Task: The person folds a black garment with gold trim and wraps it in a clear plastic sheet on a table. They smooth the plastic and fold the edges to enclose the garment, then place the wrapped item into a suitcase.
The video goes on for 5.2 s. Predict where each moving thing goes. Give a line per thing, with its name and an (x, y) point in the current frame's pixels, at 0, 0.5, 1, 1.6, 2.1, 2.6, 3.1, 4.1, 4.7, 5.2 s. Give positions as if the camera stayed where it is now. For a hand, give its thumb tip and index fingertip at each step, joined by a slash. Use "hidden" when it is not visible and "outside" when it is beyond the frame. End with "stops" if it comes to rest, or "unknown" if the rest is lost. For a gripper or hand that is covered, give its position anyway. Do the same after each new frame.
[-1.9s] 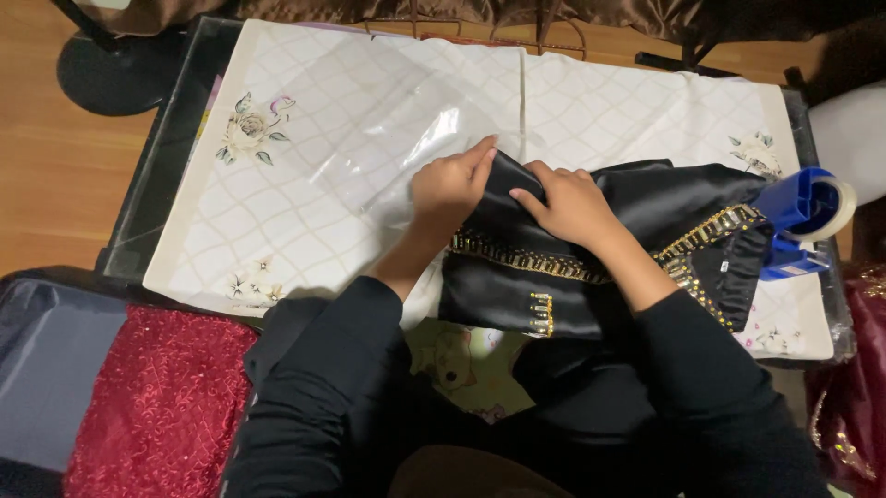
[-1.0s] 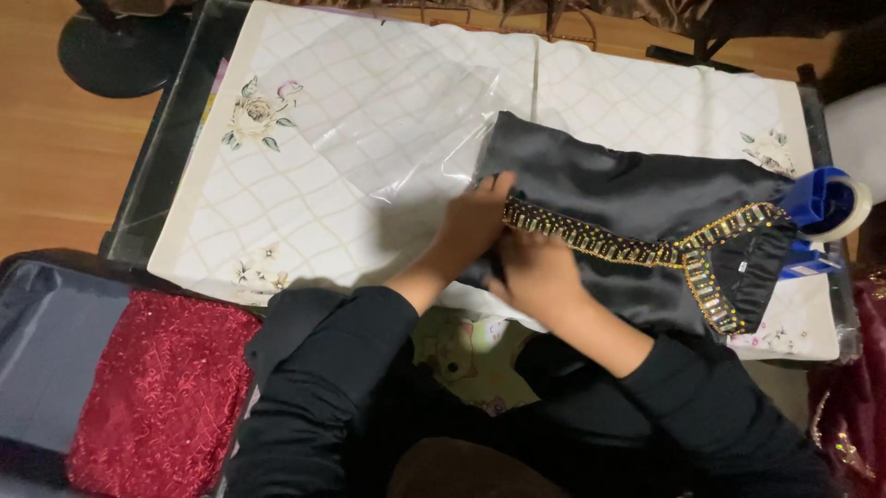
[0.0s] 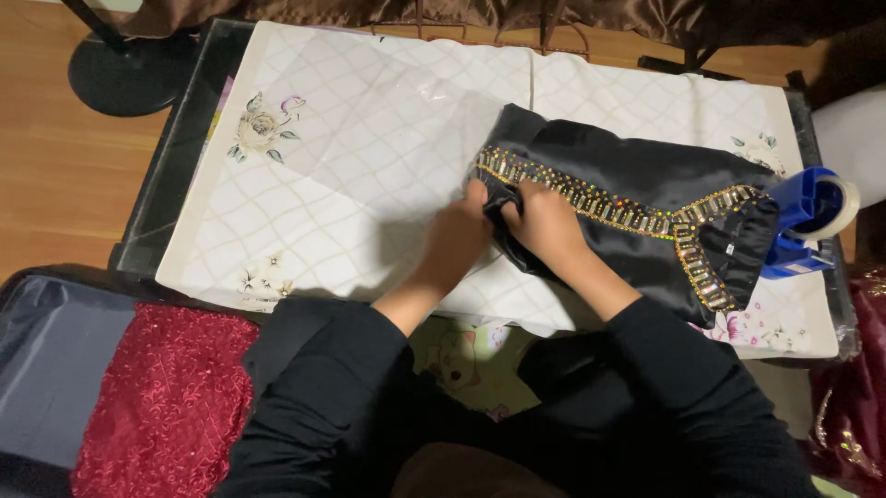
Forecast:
black garment with gold trim: (626, 214) (625, 214) (616, 212) (600, 209) (600, 201) (597, 206) (586, 213) (584, 219) (603, 209) (587, 213)
clear plastic bag: (404, 131) (408, 125) (399, 125) (394, 137) (399, 127) (402, 122) (398, 130) (430, 138) (435, 133) (420, 135)
left hand: (487, 214)/(478, 205) (478, 218)/(475, 217) (478, 219)/(478, 208) (494, 227)/(494, 218) (506, 180)/(507, 173) (543, 139)/(539, 108) (550, 121)/(542, 121) (593, 157)/(592, 137) (490, 239)/(467, 229) (487, 238)/(481, 241)
right hand: (509, 210)/(521, 205) (498, 228)/(502, 194) (490, 249)/(499, 213) (500, 233)/(508, 222) (544, 201)/(552, 180) (588, 160)/(618, 146) (588, 151)/(614, 149) (595, 156)/(607, 141) (554, 206)/(563, 195) (511, 278)/(538, 205)

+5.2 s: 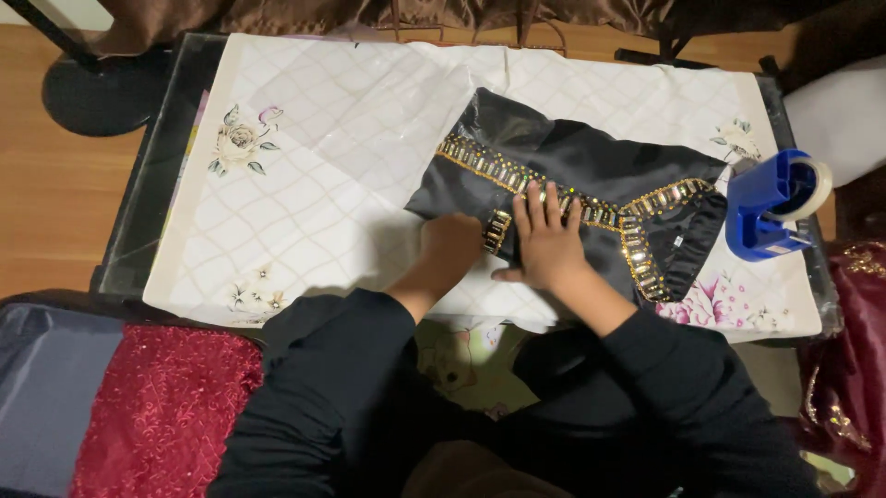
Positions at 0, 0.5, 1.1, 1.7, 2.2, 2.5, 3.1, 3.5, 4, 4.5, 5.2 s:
black garment with gold trim: (568, 205) (566, 205) (556, 196) (533, 185) (538, 192) (535, 203) (524, 202) (476, 221) (465, 223) (462, 218) (461, 210)
clear plastic bag: (395, 138) (399, 133) (392, 134) (399, 143) (398, 142) (400, 155) (411, 145) (420, 123) (421, 138) (428, 133) (429, 129)
left hand: (470, 237)/(465, 241) (466, 236)/(468, 239) (491, 228)/(479, 240) (509, 241)/(489, 247) (522, 228)/(502, 220) (515, 222)/(526, 170) (498, 197)/(516, 177) (472, 177)/(476, 160) (522, 180)/(523, 163) (527, 180)/(529, 163) (527, 192)/(535, 177)
right hand: (498, 275)/(518, 200) (487, 251)/(506, 208) (520, 230)/(523, 219) (510, 232)/(514, 228) (542, 204)/(546, 186) (536, 196)/(564, 159) (600, 172)/(638, 148) (545, 217)/(566, 220) (528, 199)/(533, 210) (525, 210)/(545, 197) (495, 237)/(512, 197)

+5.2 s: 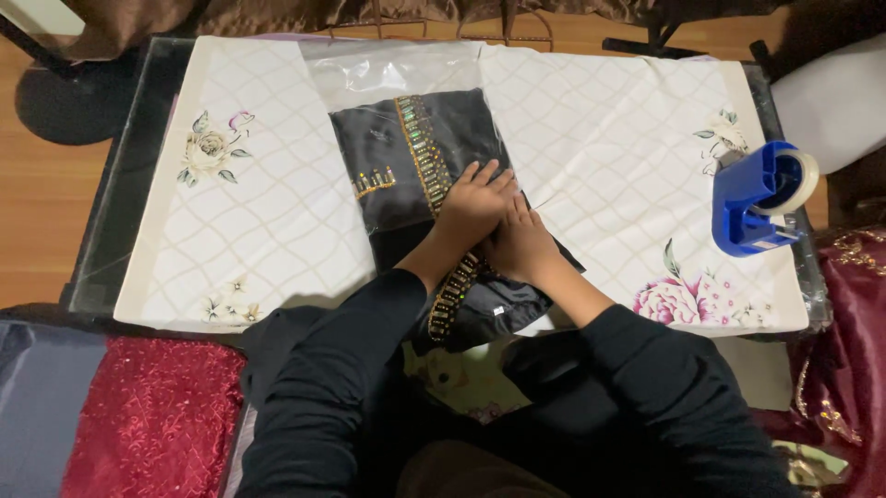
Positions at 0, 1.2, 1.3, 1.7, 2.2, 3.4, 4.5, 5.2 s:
black garment with gold trim: (446, 214) (448, 216) (445, 215) (441, 211) (437, 196) (436, 193) (424, 195) (435, 183)
clear plastic bag: (413, 136) (417, 137) (413, 137) (407, 141) (406, 139) (411, 149) (410, 149) (431, 133)
left hand: (509, 196)/(516, 181) (372, 228)/(362, 193) (368, 229)/(360, 199) (366, 230)/(363, 201) (369, 238)/(362, 219) (391, 219)/(395, 234) (489, 218)/(494, 161) (520, 200)/(528, 185)
right hand: (480, 240)/(495, 201) (438, 360)/(407, 287) (430, 328)/(399, 291) (436, 309)/(399, 264) (438, 277)/(417, 239) (408, 291)/(403, 225) (488, 250)/(490, 227) (493, 256)/(501, 243)

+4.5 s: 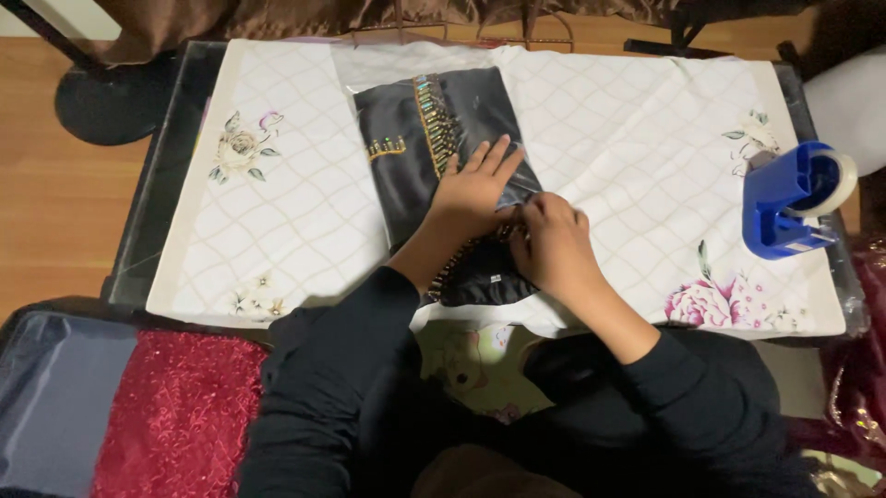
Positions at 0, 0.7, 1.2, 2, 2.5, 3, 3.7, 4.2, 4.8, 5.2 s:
black garment with gold trim: (450, 187) (461, 174) (463, 167) (462, 167) (455, 166) (461, 159) (445, 167) (451, 171) (459, 167) (459, 161)
clear plastic bag: (436, 141) (457, 124) (460, 123) (461, 125) (457, 128) (466, 126) (443, 144) (450, 142) (457, 143) (458, 138)
left hand: (515, 208)/(520, 151) (546, 191)/(555, 175) (542, 182)/(550, 161) (547, 201)/(553, 184) (538, 194)/(544, 180) (519, 213)/(531, 171) (435, 219)/(436, 186) (422, 251)/(440, 210) (396, 250)/(404, 204) (386, 229)/(397, 193)
right hand: (515, 240)/(516, 217) (519, 246)/(527, 234) (552, 205)/(562, 201) (544, 212)/(542, 210) (527, 212)/(521, 216) (541, 213)/(555, 178) (460, 242)/(450, 189) (462, 250)/(442, 203) (451, 251)/(424, 220) (431, 291)/(411, 245)

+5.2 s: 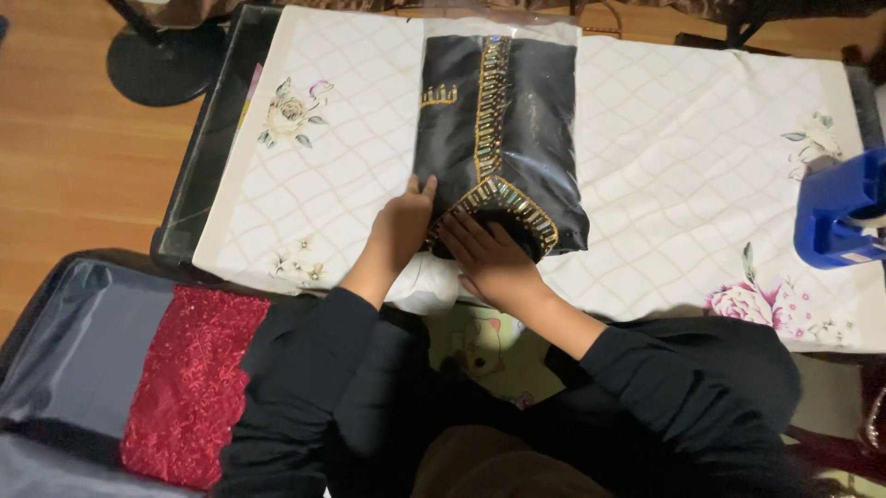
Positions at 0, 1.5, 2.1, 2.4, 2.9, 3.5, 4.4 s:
black garment with gold trim: (498, 147) (496, 132) (494, 129) (493, 131) (489, 119) (489, 119) (504, 121)
left hand: (418, 212)/(432, 176) (475, 246)/(451, 241) (545, 193)/(564, 160) (576, 201)/(583, 167) (564, 190)/(568, 192) (569, 184)/(563, 168) (595, 221)/(598, 204)
right hand: (459, 279)/(442, 230) (475, 233)/(465, 183) (539, 228)/(544, 211) (574, 212)/(598, 192) (542, 235)/(565, 216) (531, 234)/(545, 218) (529, 218)/(534, 186)

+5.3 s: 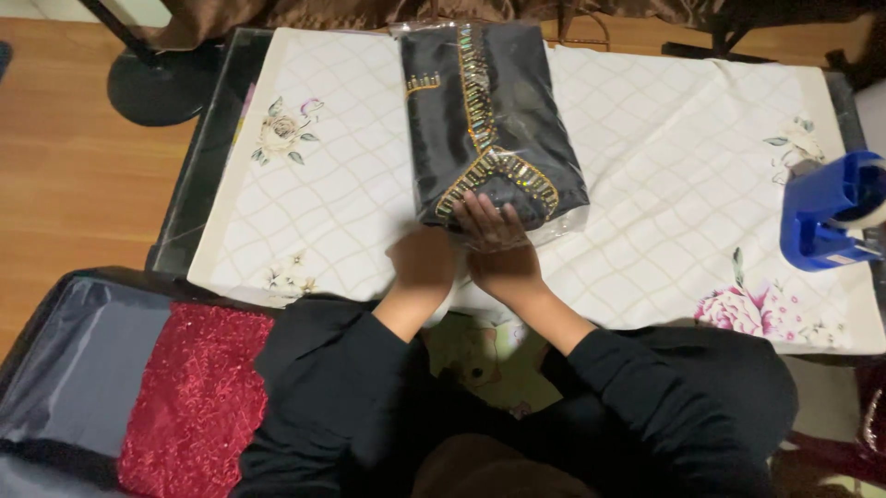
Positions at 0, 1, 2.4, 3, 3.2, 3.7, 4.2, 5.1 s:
black garment with gold trim: (487, 130) (483, 143) (472, 133) (478, 136) (476, 138) (480, 135) (478, 144) (467, 167)
clear plastic bag: (487, 136) (484, 153) (473, 141) (480, 145) (477, 148) (482, 145) (479, 151) (467, 175)
left hand: (441, 245)/(433, 236) (459, 269)/(454, 281) (541, 158)/(533, 146) (551, 162)/(547, 136) (552, 167)/(545, 142) (565, 155)/(569, 138) (571, 219)/(579, 213) (477, 203)/(464, 167)
right hand: (474, 252)/(458, 201) (458, 227)/(446, 197) (510, 212)/(529, 178) (524, 198)/(532, 189) (539, 190)/(547, 164) (525, 223)/(559, 180) (511, 242)/(524, 233) (503, 208)/(523, 177)

